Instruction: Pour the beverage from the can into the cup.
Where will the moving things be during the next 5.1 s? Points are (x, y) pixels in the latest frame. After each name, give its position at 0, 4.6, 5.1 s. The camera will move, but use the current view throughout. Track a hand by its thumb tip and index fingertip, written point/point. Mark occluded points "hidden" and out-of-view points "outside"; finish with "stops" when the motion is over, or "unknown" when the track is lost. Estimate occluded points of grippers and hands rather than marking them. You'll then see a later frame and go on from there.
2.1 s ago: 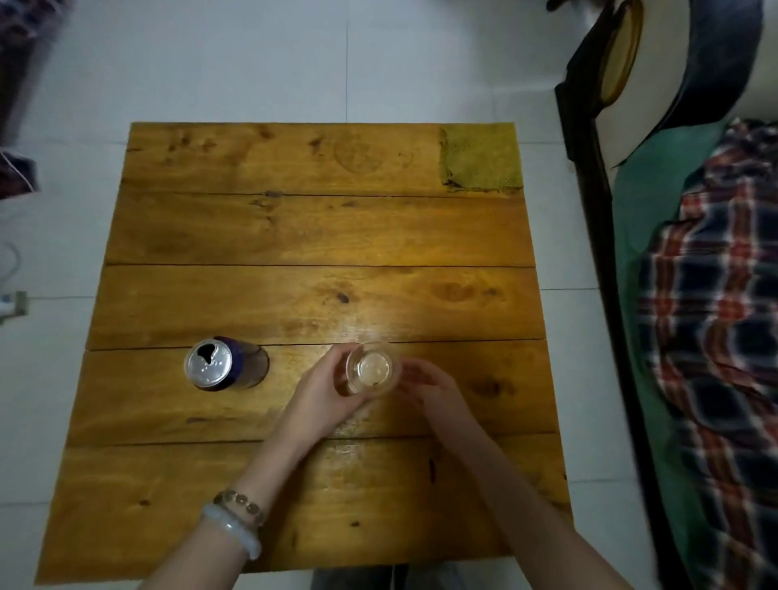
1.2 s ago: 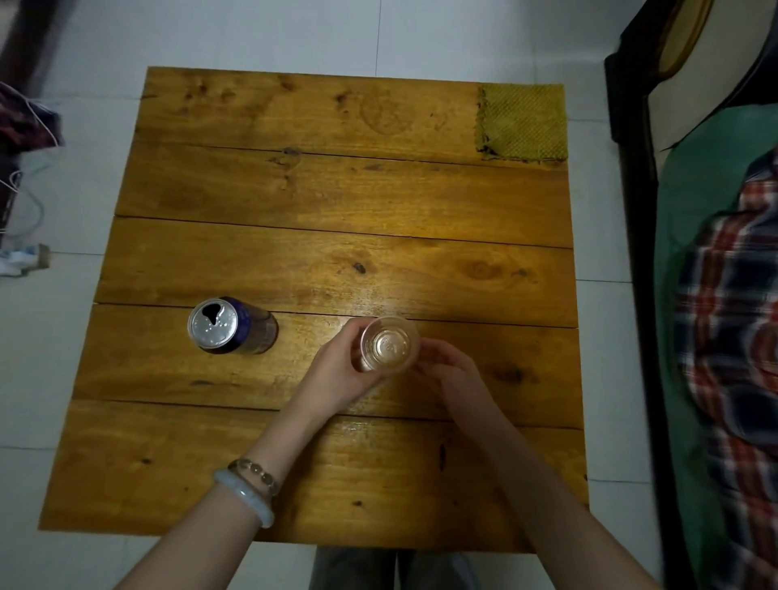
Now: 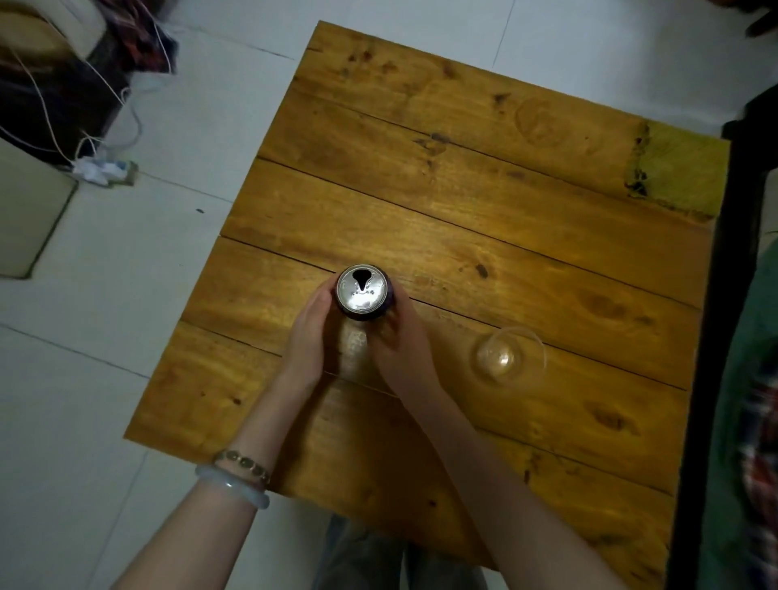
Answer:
blue soda can: (365, 296) (582, 375) (584, 376)
right hand: (368, 332)/(375, 282) (569, 415)/(572, 351) (570, 416)/(575, 351)

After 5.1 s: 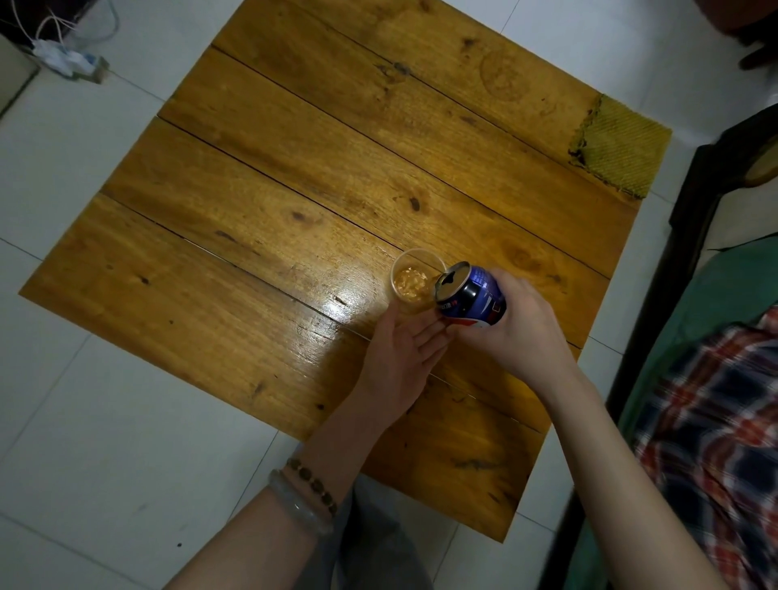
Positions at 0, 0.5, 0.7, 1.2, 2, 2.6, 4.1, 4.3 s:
right hand: (447, 324)/(472, 275) (449, 327)/(474, 275) (451, 328)/(476, 277) (454, 328)/(479, 272) (456, 329)/(479, 272) (456, 330)/(479, 275) (458, 329)/(483, 268) (461, 328)/(486, 265)

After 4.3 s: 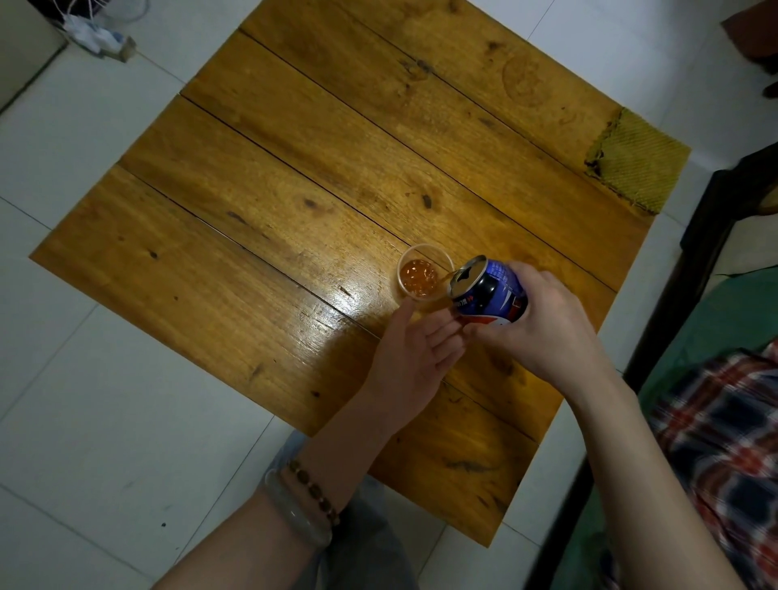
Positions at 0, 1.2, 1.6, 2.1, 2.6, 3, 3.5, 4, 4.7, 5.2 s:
blue soda can: (489, 291) (490, 288) (492, 288) (493, 288) (493, 288) (493, 287) (490, 287) (490, 288) (488, 285) (449, 248)
left hand: (411, 299)/(466, 314) (414, 294)/(468, 305) (412, 298)/(465, 313) (417, 300)/(468, 314) (415, 301)/(466, 316) (415, 299)/(468, 314) (416, 303)/(468, 316) (416, 302)/(469, 316) (419, 297)/(457, 309) (370, 258)/(421, 244)
right hand: (463, 324)/(494, 264) (466, 323)/(494, 263) (466, 324)/(494, 265) (467, 325)/(496, 264) (469, 324)/(495, 264) (468, 325)/(495, 263) (468, 326)/(493, 263) (469, 326)/(492, 266) (463, 322)/(490, 260) (410, 287)/(452, 211)

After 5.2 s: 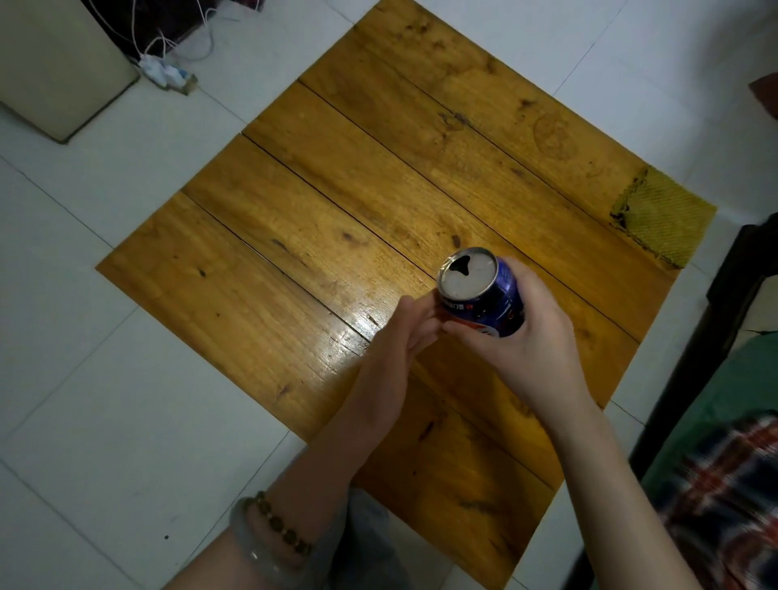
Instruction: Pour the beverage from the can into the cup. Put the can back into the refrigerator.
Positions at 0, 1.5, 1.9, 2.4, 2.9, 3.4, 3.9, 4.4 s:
blue soda can: (481, 292) (374, 252) (321, 240) outside hidden hidden hidden hidden
left hand: (409, 296)/(455, 286) (376, 279)/(363, 223) (340, 272)/(310, 211) outside unknown
right hand: (443, 326)/(485, 258) (366, 296)/(382, 245) (358, 290)/(351, 245) outside unknown

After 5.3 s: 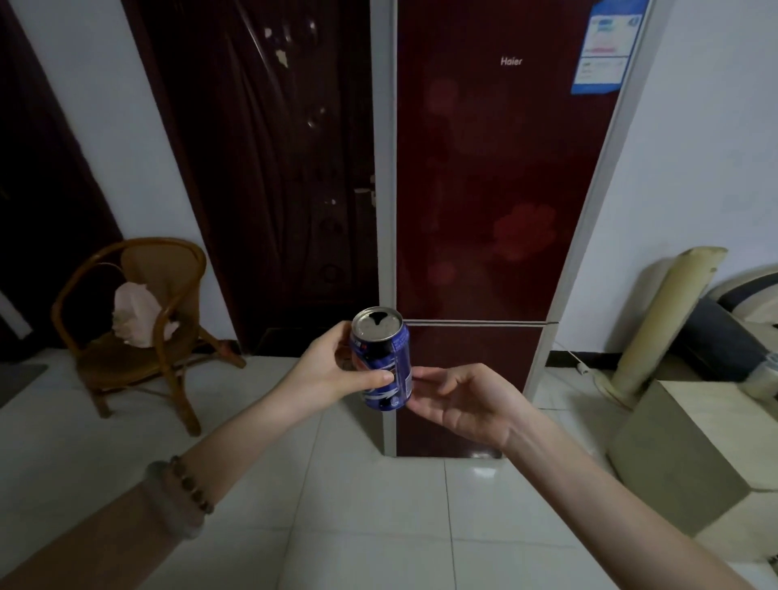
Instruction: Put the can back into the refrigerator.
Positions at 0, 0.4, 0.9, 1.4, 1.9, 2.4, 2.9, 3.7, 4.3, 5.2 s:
blue soda can: (382, 359) (339, 287) (348, 223) (341, 204) (335, 198) (324, 198) (343, 201) (484, 208) (649, 184) (706, 197)
dark red upper refrigerator door: (492, 152) (492, 152) (492, 152) (492, 152) (483, 149) (491, 152) (487, 189) (654, 211) (718, 196) (711, 203)
left hand: (389, 382)/(382, 332) (348, 306)/(345, 274) (353, 233)/(353, 217) (345, 215)/(344, 198) (337, 205)/(341, 196) (326, 207)/(334, 195) (339, 211)/(362, 202) (472, 221)/(512, 215) (655, 201)/(667, 184) (720, 213)/(726, 195)
right hand: (443, 402)/(404, 377) (386, 324)/(365, 312) (385, 261)/(366, 249) (378, 207)/(369, 204) (376, 200)/(381, 202) (388, 217)/(387, 218) (397, 239)/(403, 245) (604, 319)/(652, 278) outside outside

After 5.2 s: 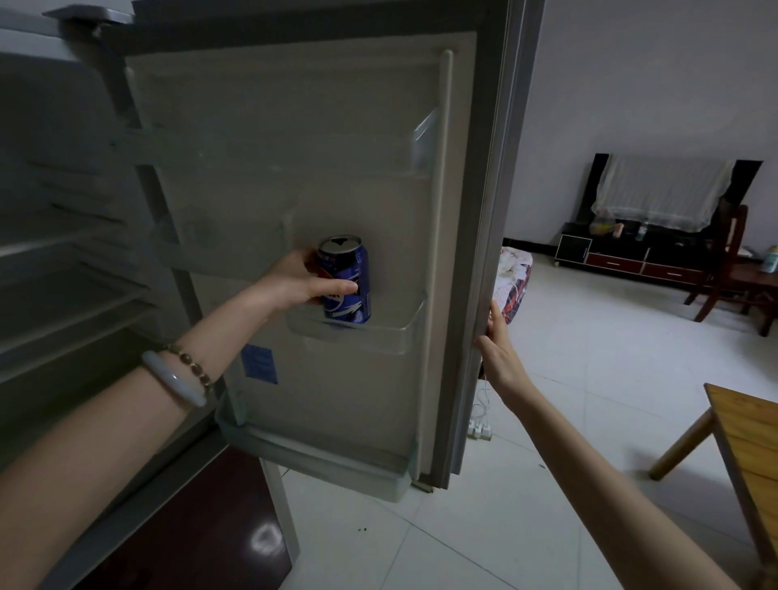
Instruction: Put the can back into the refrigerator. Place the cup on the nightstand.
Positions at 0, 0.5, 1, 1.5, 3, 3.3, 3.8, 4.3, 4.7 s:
blue soda can: (344, 281) (343, 292) (322, 309) (322, 309) hidden hidden hidden hidden hidden
dark red upper refrigerator door: (322, 249) (321, 251) (320, 258) (291, 299) outside outside outside stops
left hand: (364, 292)/(351, 264) (361, 298)/(350, 272) (364, 390)/(333, 321) (263, 482)/(241, 396) outside outside outside outside outside
right hand: (474, 337)/(487, 299) (474, 347)/(482, 303) (471, 377)/(482, 325) (427, 470)/(427, 394) outside outside outside outside (74, 589)/(83, 509)

